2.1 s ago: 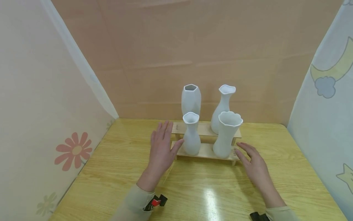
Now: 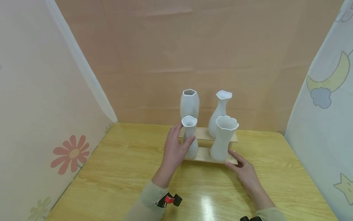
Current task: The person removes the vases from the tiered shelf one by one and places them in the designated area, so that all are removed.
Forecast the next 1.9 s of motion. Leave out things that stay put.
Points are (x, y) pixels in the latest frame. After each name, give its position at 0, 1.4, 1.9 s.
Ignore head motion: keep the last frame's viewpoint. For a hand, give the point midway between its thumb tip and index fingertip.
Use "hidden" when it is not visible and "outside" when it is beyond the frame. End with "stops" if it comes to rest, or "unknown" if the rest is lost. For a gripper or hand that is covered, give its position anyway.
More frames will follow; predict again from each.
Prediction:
small white narrow-necked vase: (190, 139) (189, 140) (178, 138)
left hand: (193, 130) (193, 132) (181, 131)

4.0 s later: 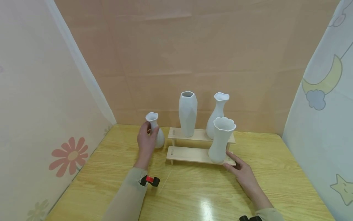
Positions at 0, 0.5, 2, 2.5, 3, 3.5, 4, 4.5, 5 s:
left hand: (157, 125) (158, 126) (151, 123) (153, 121) (177, 125) (201, 129) (215, 130) (222, 133) (225, 134)

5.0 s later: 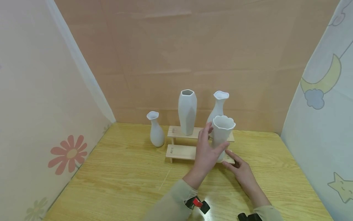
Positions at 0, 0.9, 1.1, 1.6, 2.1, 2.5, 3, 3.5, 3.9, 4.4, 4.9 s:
white vase with wide scalloped rim: (220, 140) (220, 140) (220, 140) (220, 140) (219, 140) (216, 139) (200, 140) (179, 142) (161, 140) (142, 137) (134, 134)
left hand: (224, 133) (227, 134) (226, 134) (226, 134) (226, 134) (221, 134) (204, 135) (182, 138) (162, 135) (141, 132) (133, 127)

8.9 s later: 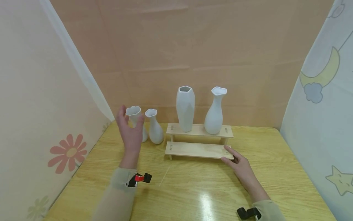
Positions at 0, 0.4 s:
left hand: (134, 110) (149, 106)

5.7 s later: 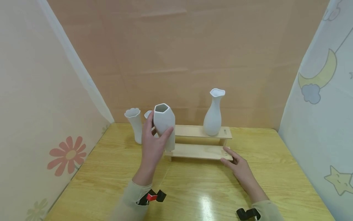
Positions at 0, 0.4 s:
white faceted vase with pentagonal mouth: (165, 128) (157, 132)
left hand: (166, 119) (156, 123)

